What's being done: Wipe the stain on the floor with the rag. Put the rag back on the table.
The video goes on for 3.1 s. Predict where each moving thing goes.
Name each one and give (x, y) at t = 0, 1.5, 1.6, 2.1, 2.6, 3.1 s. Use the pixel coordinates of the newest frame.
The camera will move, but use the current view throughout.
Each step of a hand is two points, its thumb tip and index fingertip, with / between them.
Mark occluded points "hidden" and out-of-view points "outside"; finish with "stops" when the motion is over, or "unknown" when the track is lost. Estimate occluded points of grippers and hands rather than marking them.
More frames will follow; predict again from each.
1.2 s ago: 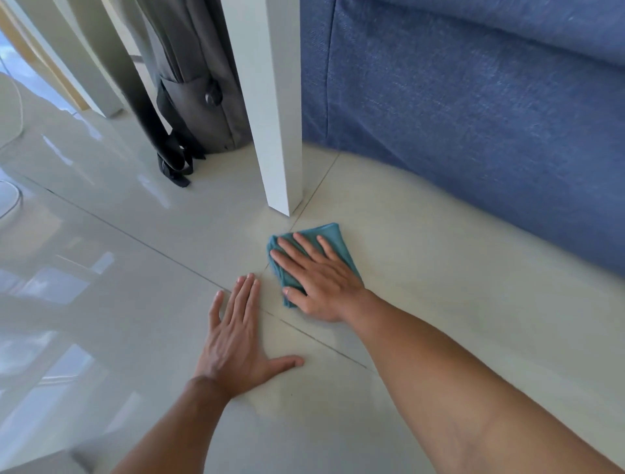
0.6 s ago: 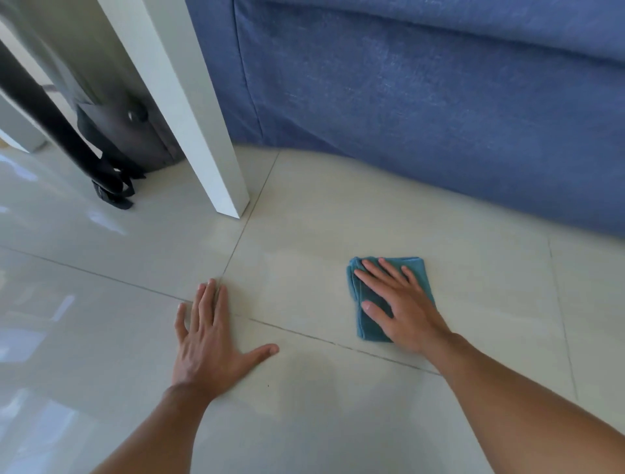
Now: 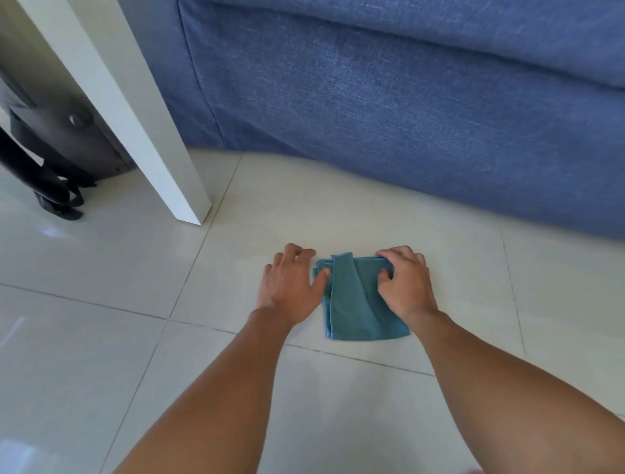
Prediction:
teal folded rag: (361, 298) (364, 301) (361, 297) (332, 188) outside hidden
left hand: (325, 266)/(313, 249) (338, 275)/(334, 266) (334, 271)/(329, 266) (271, 147)/(273, 131) unknown
right hand: (386, 270)/(377, 255) (378, 264)/(373, 263) (381, 257)/(378, 258) (364, 150)/(361, 144) unknown

